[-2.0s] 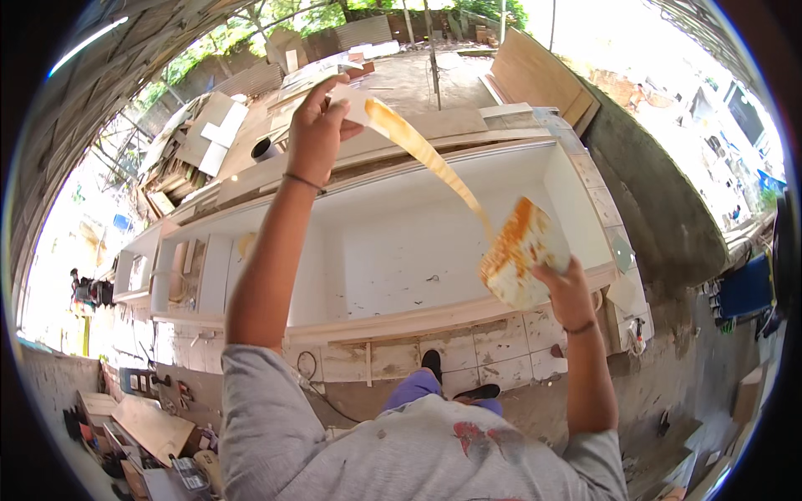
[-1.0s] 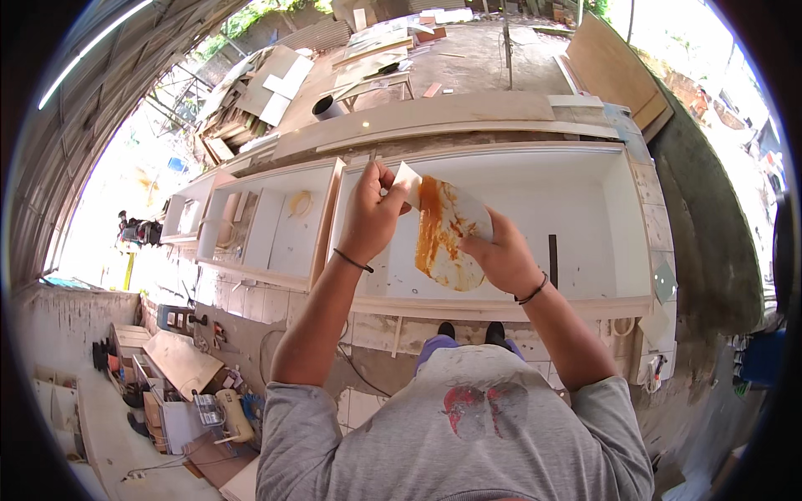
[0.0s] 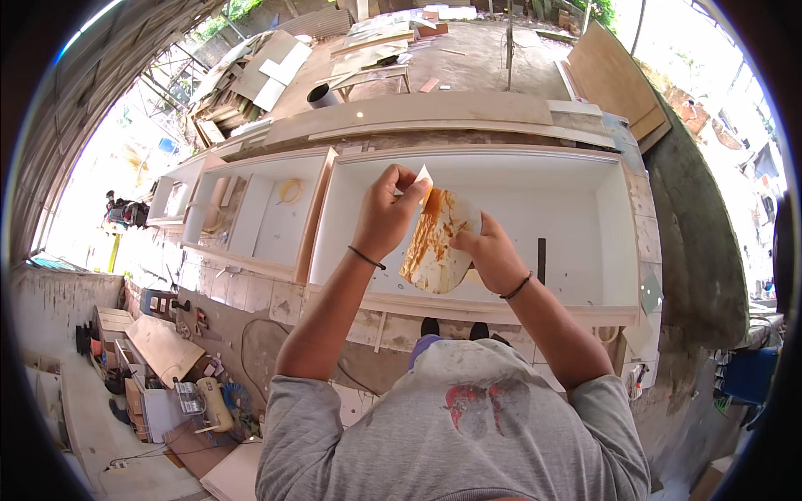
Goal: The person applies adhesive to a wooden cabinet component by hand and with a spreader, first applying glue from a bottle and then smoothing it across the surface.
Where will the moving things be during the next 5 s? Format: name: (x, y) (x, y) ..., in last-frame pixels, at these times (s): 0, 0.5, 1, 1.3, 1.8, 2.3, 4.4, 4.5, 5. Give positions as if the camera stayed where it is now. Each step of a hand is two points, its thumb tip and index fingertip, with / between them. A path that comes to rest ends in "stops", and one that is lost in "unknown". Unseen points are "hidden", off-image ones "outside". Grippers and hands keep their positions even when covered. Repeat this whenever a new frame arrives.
glue-stained white spreader: (440, 240) (449, 239) (455, 230) (466, 231) (480, 199) (562, 209) (669, 400) (656, 448) (636, 436)
long glue-coated edge banding strip: (422, 183) (428, 193) (493, 285) (413, 252) (434, 277) (391, 211) (374, 244) stops
left hand: (422, 182)/(415, 190) (437, 196)/(426, 200) (415, 212)/(428, 190) (418, 213)/(438, 188) (413, 200)/(415, 163) (317, 141)/(300, 97) (361, 289)/(354, 286) (391, 309)/(382, 300) (405, 306)/(394, 292)
right hand: (451, 241)/(444, 212) (459, 237)/(454, 207) (472, 230)/(466, 199) (492, 226)/(476, 196) (514, 208)/(502, 169) (599, 224)/(583, 186) (648, 459)/(676, 414) (638, 498)/(669, 453) (636, 474)/(656, 429)

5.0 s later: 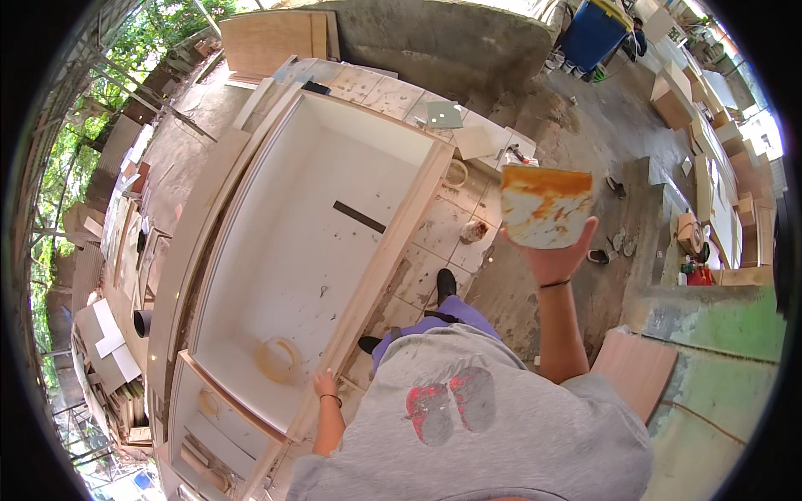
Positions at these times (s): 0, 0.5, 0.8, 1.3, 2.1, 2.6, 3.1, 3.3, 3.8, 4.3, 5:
glue-stained white spreader: (546, 207) (504, 184) (455, 182) (429, 177) (433, 183) (435, 171) stops
left hand: (324, 367)/(310, 370) (363, 340)/(344, 341) (408, 322)/(388, 323) (475, 311)/(458, 307) (453, 327)/(437, 325) (451, 332)/(434, 330) stops
right hand: (596, 219)/(553, 179) (550, 176)/(503, 162) (470, 185)/(451, 176) (431, 201)/(421, 178) (430, 204)/(424, 185) (433, 194)/(428, 175) stops

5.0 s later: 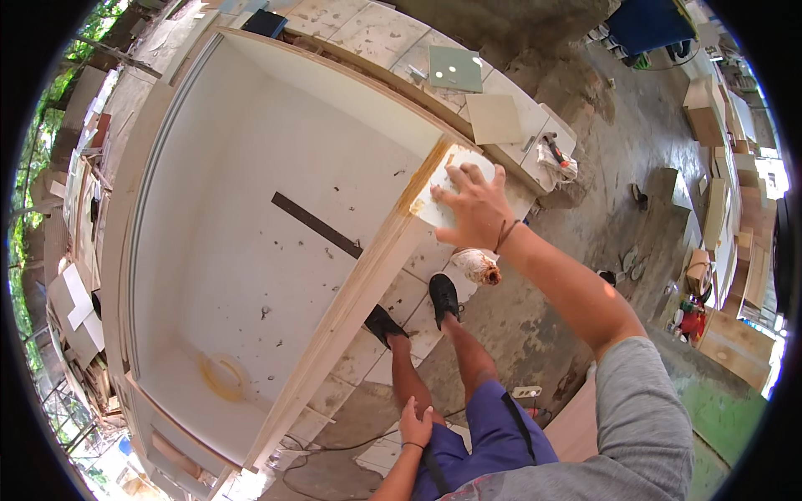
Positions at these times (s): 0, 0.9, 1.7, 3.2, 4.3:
glue-stained white spreader: (451, 187) (447, 171) (548, 264) (560, 281) (567, 271)
left hand: (430, 408)/(411, 396) (436, 406)/(416, 395) (466, 312)/(454, 288) (399, 289)/(389, 251) (397, 317)/(386, 278)
right hand: (443, 233)/(439, 192) (445, 217)/(435, 178) (571, 266)/(539, 251) (590, 286)/(556, 268) (614, 274)/(573, 249)

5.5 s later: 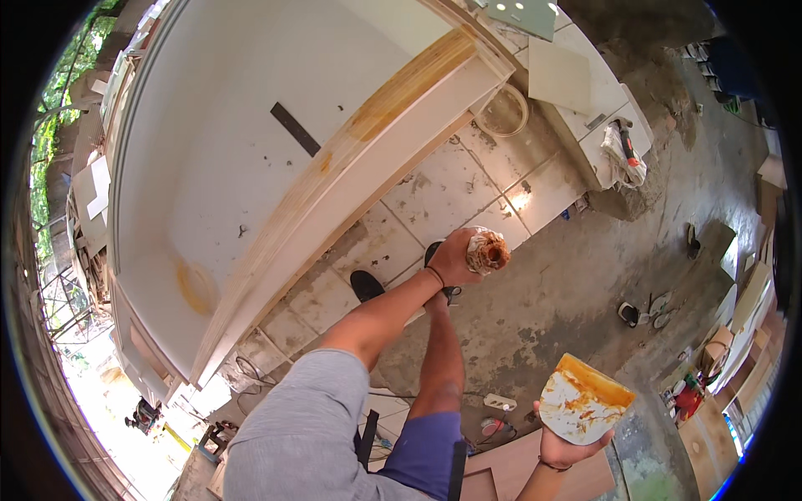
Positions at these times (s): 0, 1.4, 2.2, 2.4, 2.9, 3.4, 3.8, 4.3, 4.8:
glue-stained white spreader: (584, 400) hidden hidden hidden hidden hidden hidden hidden (392, 197)
crusted glue bottle: (484, 252) hidden hidden hidden hidden hidden hidden outside (243, 442)

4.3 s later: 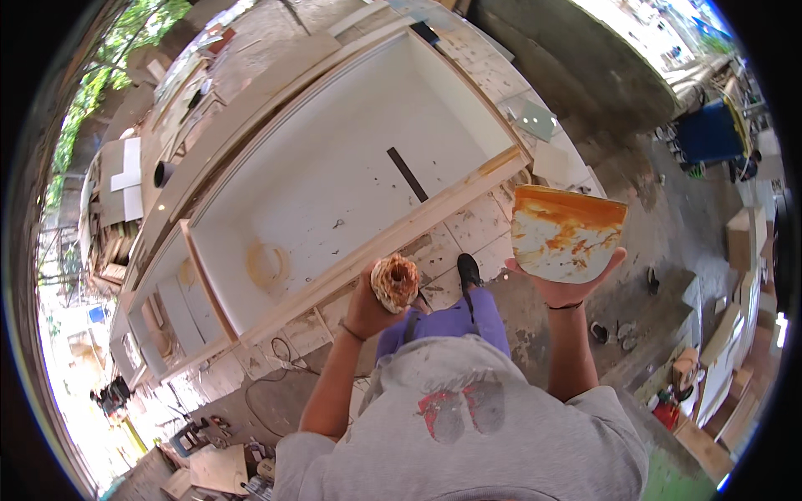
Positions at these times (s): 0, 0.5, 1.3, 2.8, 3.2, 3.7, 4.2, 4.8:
glue-stained white spreader: (566, 233) (482, 204) (487, 190) (463, 208) (465, 210) (465, 203) (449, 219) (441, 224)
crusted glue bottle: (395, 284) (404, 318) (393, 322) hidden hidden (380, 333) (377, 331) (360, 349)
left hand: (410, 309)/(385, 259) (420, 336)/(400, 302) (409, 339)/(382, 307) unknown
right hand: (625, 253)/(572, 203) (469, 224)/(478, 194) (472, 210)/(478, 187) (447, 229)/(453, 205) (449, 230)/(455, 206) (449, 223)/(457, 202) (434, 242)/(440, 219) (426, 246)/(432, 222)

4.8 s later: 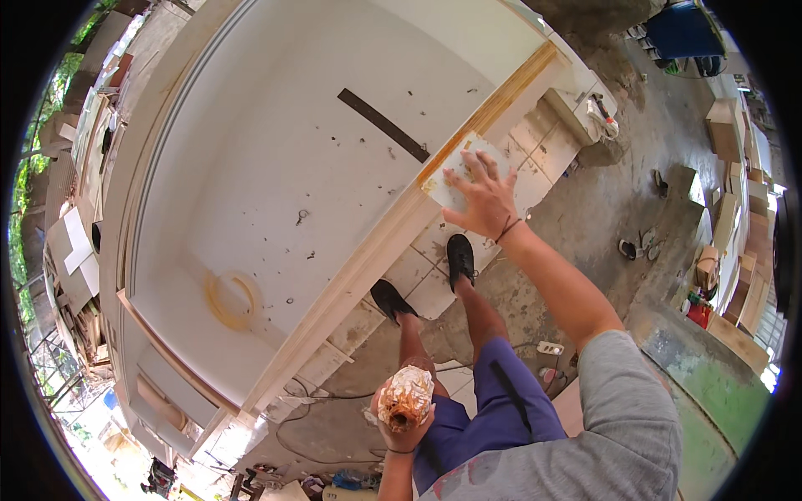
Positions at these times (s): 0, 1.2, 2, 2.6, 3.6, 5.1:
glue-stained white spreader: (462, 173) (444, 203) (438, 194) (459, 215) (410, 224) (384, 252)
crusted glue bottle: (406, 398) (383, 404) (365, 409) (370, 415) (349, 426) (333, 425)
left hand: (433, 404)/(392, 385) (410, 410)/(370, 391) (392, 418)/(348, 399) (397, 421)/(355, 405) (372, 435)/(342, 418) (357, 438)/(331, 419)
right hand: (448, 213)/(447, 174) (430, 239)/(428, 200) (420, 232)/(422, 193) (440, 254)/(442, 216) (393, 260)/(395, 224) (370, 287)/(370, 252)

